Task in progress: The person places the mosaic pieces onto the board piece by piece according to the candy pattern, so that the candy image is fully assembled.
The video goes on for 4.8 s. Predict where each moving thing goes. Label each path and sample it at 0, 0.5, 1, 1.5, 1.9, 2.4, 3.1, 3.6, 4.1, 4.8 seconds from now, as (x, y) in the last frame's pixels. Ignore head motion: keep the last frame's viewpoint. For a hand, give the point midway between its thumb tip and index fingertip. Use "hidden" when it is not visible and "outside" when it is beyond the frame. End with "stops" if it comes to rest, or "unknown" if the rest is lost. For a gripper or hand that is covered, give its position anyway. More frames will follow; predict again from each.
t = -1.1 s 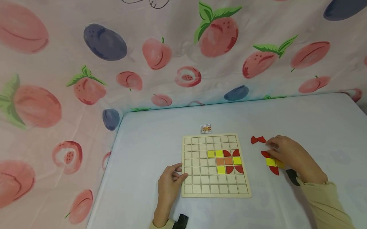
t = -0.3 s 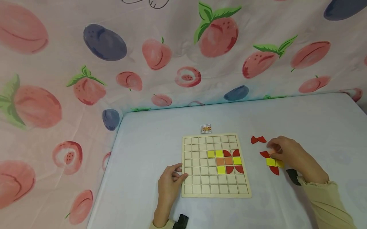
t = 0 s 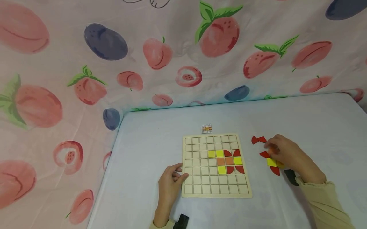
orange square tile: (274, 148) (261, 149) (247, 150) (235, 153) (225, 155) (216, 160) (212, 163) stops
right hand: (267, 153) (258, 151) (245, 152) (231, 153) (223, 155) (213, 160) (210, 162) (210, 162) (222, 158) (244, 156)

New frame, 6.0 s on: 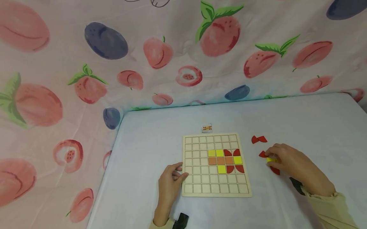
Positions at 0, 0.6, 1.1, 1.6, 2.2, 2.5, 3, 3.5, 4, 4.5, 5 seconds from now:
yellow square tile: (271, 160) (270, 161) (264, 159) (250, 160) (235, 160) (228, 161) (217, 164) (213, 167) stops
right hand: (267, 163) (268, 164) (262, 162) (248, 161) (233, 160) (226, 160) (215, 162) (212, 166) (212, 170) (213, 168) (227, 162)

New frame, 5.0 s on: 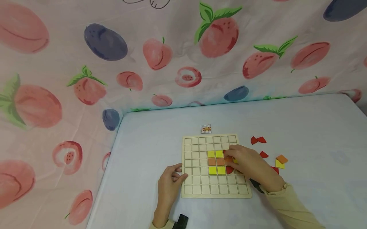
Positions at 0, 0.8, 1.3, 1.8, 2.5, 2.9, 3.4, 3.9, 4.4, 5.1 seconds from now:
orange square tile: (282, 159) (282, 159) (282, 159) (282, 159) (281, 158) (278, 154) (266, 152) (251, 152) (238, 153) (221, 156)
right hand: (226, 163) (253, 158) (267, 159) (277, 159) (279, 159) (277, 154) (266, 152) (251, 151) (237, 152) (219, 155)

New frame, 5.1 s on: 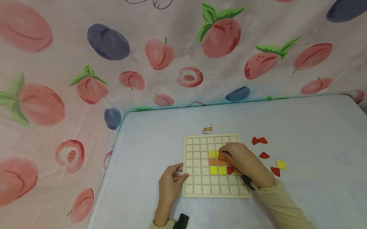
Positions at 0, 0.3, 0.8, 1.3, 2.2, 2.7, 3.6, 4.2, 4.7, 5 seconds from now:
orange square tile: (222, 156) (216, 157) (207, 159) (205, 162) stops
right hand: (220, 155) (214, 156) (206, 158) (203, 161) (207, 159) (219, 155) (245, 152) (255, 156) (263, 158) (263, 159)

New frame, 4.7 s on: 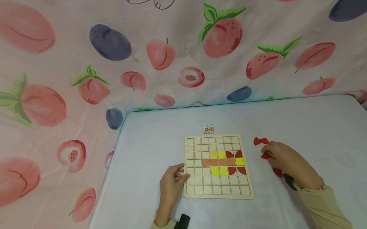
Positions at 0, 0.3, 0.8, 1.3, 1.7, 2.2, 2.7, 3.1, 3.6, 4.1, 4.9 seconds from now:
red quarter-circle tile: (265, 156) (264, 156) (263, 156) (254, 150) (248, 150) (236, 151) (225, 151) (217, 151) (211, 152) (206, 154) (206, 155)
right hand: (265, 159) (265, 159) (263, 160) (252, 154) (247, 154) (237, 154) (225, 152) (218, 152) (211, 153) (207, 154) (207, 153)

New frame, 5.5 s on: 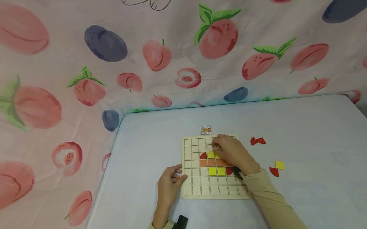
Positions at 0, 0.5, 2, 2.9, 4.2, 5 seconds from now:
red quarter-circle tile: (253, 141) (253, 141) (255, 140) (246, 142) (217, 155) (205, 167)
right hand: (213, 149) (226, 146) (251, 142) (244, 144) (216, 157) (204, 167)

